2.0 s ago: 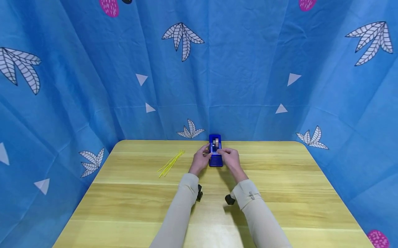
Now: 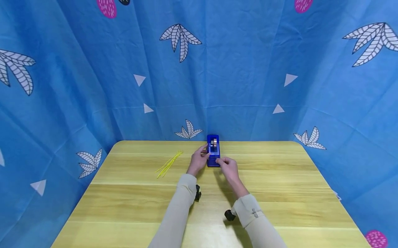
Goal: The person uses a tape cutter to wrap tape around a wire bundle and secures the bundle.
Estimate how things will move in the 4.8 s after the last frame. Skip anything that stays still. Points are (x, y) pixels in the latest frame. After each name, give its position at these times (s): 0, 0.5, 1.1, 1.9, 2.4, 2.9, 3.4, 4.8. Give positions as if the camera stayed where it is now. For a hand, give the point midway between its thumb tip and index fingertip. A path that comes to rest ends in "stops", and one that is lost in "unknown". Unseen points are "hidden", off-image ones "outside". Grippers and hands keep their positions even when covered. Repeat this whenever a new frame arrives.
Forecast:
clear tape strip: (216, 154) (216, 157) (217, 159) (217, 161) (217, 163) (217, 165) (217, 170) (217, 177)
right hand: (218, 160) (219, 166) (219, 170) (219, 175) (220, 180) (220, 184) (219, 190) (219, 205)

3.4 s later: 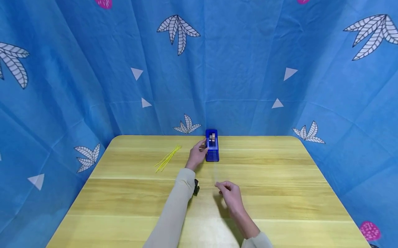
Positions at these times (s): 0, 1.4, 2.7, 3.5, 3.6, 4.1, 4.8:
clear tape strip: (215, 165) (216, 171) (216, 174) stops
left hand: (208, 142) (208, 142) (208, 142) (205, 141) (202, 141) (184, 143) (165, 152)
right hand: (217, 185) (217, 199) stops

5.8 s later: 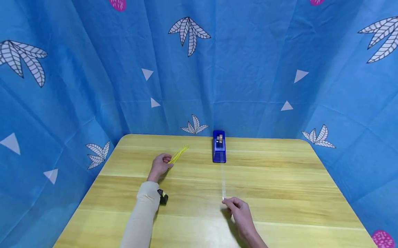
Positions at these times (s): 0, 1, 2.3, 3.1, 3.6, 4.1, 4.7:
yellow wire bundle: (175, 159) (177, 161) (179, 161) (180, 161) (181, 162) stops

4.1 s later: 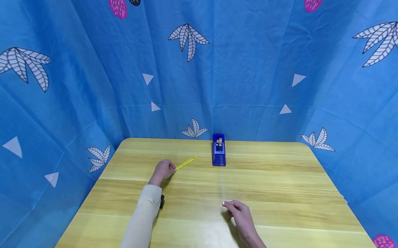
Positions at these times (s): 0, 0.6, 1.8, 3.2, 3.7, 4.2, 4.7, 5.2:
yellow wire bundle: (181, 166) (182, 168) (181, 167) (182, 165) (186, 167) (192, 170) (196, 174) (200, 176)
left hand: (177, 169) (177, 170) (177, 171) (177, 169) (179, 170) (184, 172) (188, 175) (192, 177)

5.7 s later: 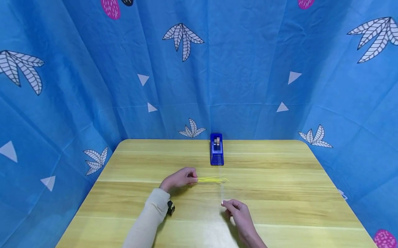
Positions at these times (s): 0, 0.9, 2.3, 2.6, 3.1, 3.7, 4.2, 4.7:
yellow wire bundle: (207, 180) (220, 187) (228, 193) (228, 194) stops
left hand: (198, 180) (209, 186) (216, 192) (216, 192) (217, 195) stops

